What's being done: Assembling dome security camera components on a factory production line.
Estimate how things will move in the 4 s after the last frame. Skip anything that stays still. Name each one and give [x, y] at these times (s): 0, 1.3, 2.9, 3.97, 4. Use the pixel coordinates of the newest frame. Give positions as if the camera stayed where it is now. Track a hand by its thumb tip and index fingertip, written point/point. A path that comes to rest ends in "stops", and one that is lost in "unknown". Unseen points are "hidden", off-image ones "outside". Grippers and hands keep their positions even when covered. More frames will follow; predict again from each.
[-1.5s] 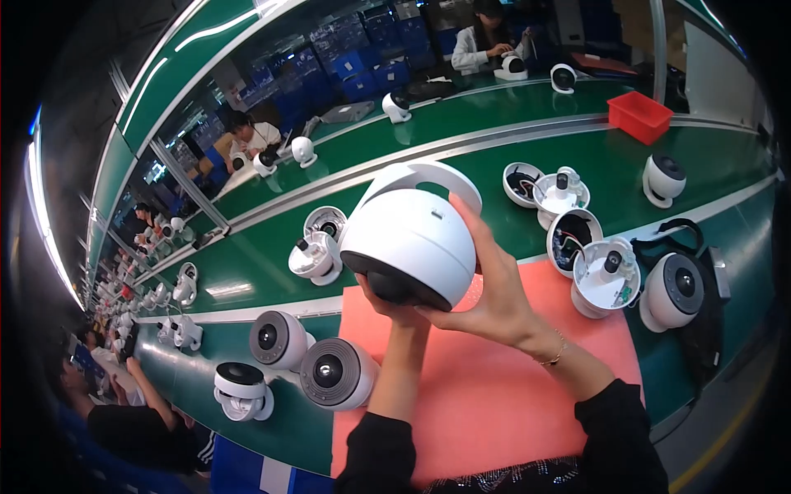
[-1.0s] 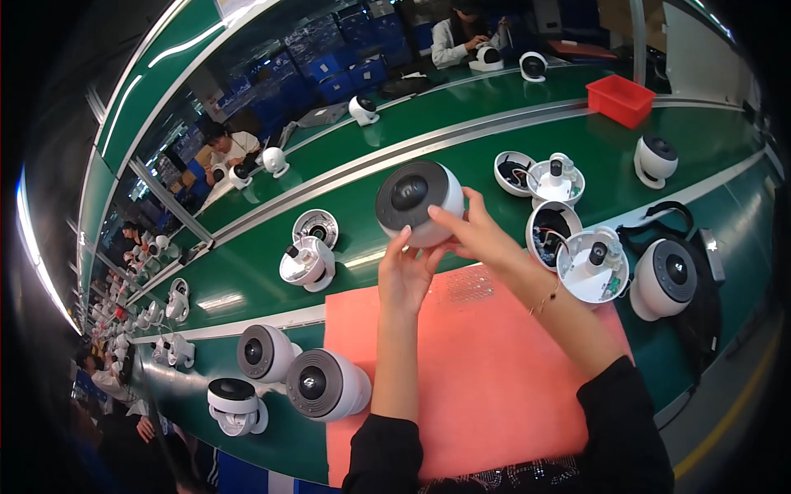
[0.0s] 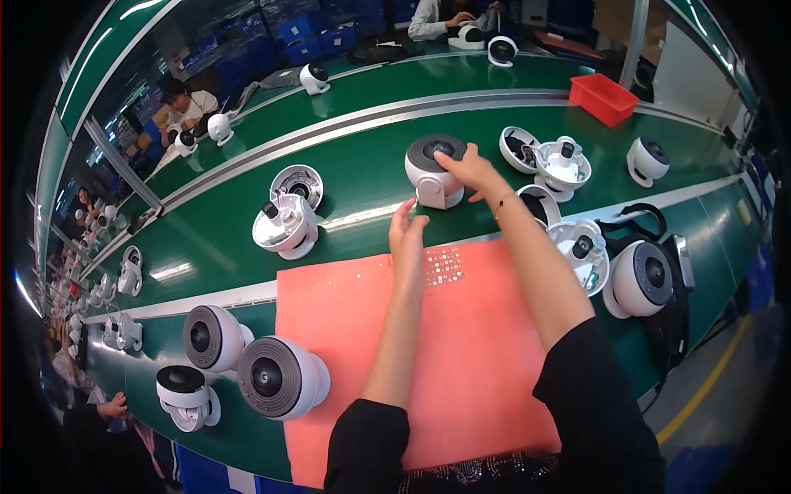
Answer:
white dome camera with dark face: [436, 169] [615, 167] stops
white dome camera with dark face: [560, 167] [455, 235] [466, 358] [452, 392] [452, 392]
left hand: [422, 214]/[413, 199] [330, 316]/[395, 281] [419, 400]/[404, 363] [431, 426]/[397, 420] [431, 426]/[397, 420]
right hand: [436, 157]/[468, 152] [517, 230]/[491, 182] [502, 307]/[491, 312] [466, 361]/[486, 341] [467, 363]/[485, 341]

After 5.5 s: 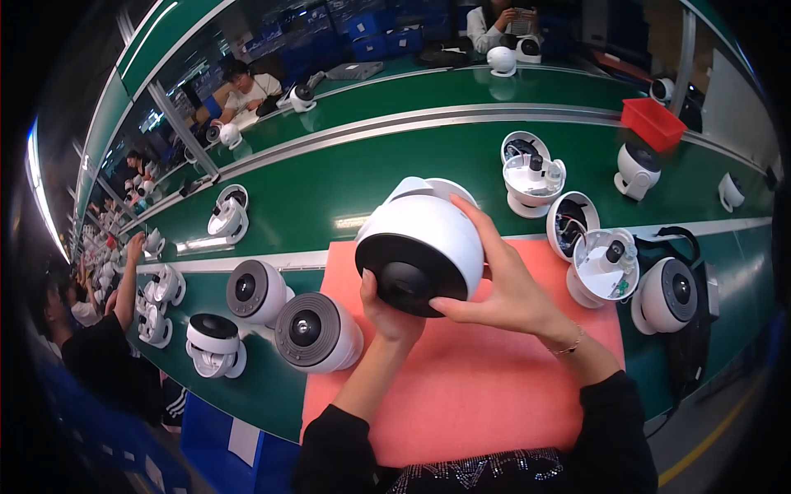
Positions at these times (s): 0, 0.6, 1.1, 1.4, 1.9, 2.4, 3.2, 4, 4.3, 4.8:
white dome camera with dark face: [419, 249] [451, 183] [418, 186] [427, 202] stops
white dome camera with dark face: [533, 182] [533, 182] [533, 182] [570, 168] [496, 140] [430, 293] [447, 330] [446, 370] stops
left hand: [361, 271]/[391, 234] [435, 202]/[413, 188] [416, 190]/[383, 202] [422, 189]/[377, 193] [404, 230]/[459, 216] [390, 370]/[421, 334] [398, 380]/[397, 349] [415, 379]/[416, 349] [446, 414]/[430, 370] [444, 397]/[421, 374]
right hand: [442, 311]/[451, 199] [455, 186]/[459, 186] [545, 174]/[541, 186] [565, 171]/[569, 186] [527, 154]/[518, 152] [517, 274]/[494, 281] [493, 414]/[453, 382] [515, 378]/[509, 335] [507, 377]/[512, 339] [494, 364]/[522, 357]

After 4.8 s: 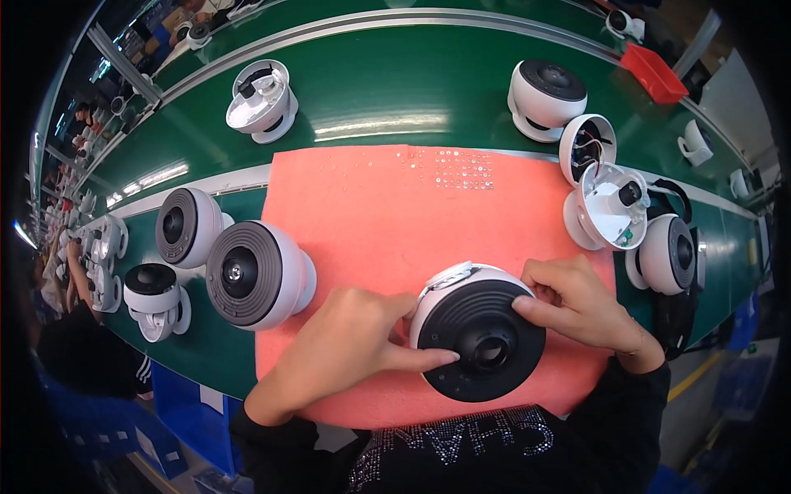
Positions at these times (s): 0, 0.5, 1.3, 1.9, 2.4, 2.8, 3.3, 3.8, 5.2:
white dome camera with dark face: [477, 331] [484, 325] [492, 323] [513, 294] [602, 130] [506, 29] [509, 74] [560, 88] [560, 88]
white dome camera with dark face: [262, 104] [262, 104] [262, 104] [262, 104] [262, 104] [262, 104] [389, 82] [369, 86] [491, 312]
left hand: [450, 359]/[414, 325] [438, 347]/[391, 325] [451, 344]/[395, 325] [468, 352]/[449, 264] [345, 226]/[373, 128] [365, 69]/[406, 64] [399, 90]/[382, 105] [312, 73]/[331, 89] [430, 345]/[415, 344]
right hand: [510, 314]/[539, 304] [505, 325]/[511, 285] [517, 298]/[510, 257] [500, 326]/[500, 240] [470, 296]/[503, 98] [477, 105]/[484, 48] [515, 80]/[503, 90] [465, 129]/[504, 84] [510, 286]/[516, 255]

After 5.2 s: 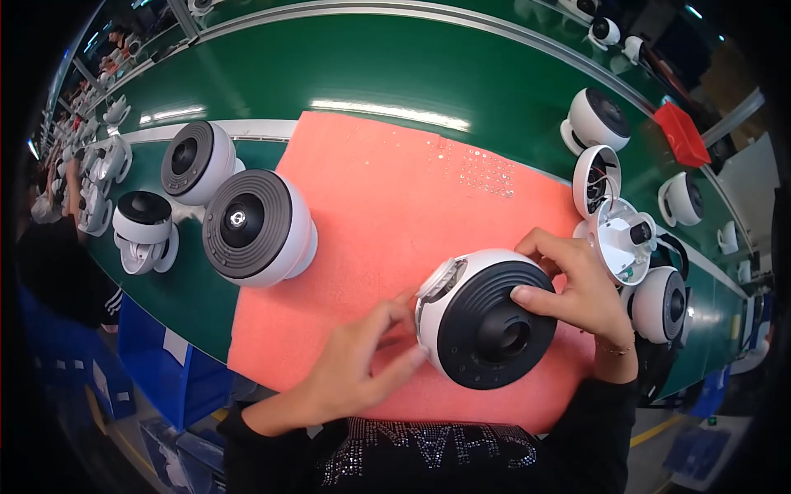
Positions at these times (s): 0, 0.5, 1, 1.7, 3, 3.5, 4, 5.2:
white dome camera with dark face: [484, 319] [489, 316] [496, 331] [476, 329] [471, 331] [490, 238] [446, 59] [472, 73]
left hand: [414, 337]/[399, 333] [426, 343]/[388, 283] [410, 360]/[440, 326] [431, 363]/[386, 324] [449, 342]/[442, 304] [445, 295]/[433, 160] [350, 72]/[399, 48] [429, 69]/[421, 62]
right hand: [509, 298]/[520, 269] [529, 277]/[520, 267] [555, 336]/[550, 294] [508, 323]/[538, 322] [493, 337]/[512, 273] [493, 265]/[532, 178] [442, 142]/[526, 40] [545, 121]/[568, 91]

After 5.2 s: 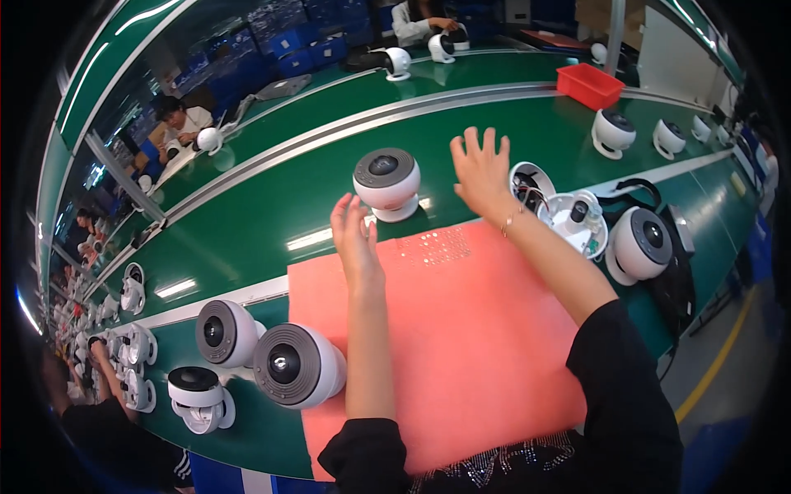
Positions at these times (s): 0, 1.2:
open white dome camera with wired cover: [575, 224] [539, 338]
left hand: [356, 200]/[349, 195] [372, 395]/[444, 377]
right hand: [465, 177]/[465, 142] [470, 454]/[453, 480]

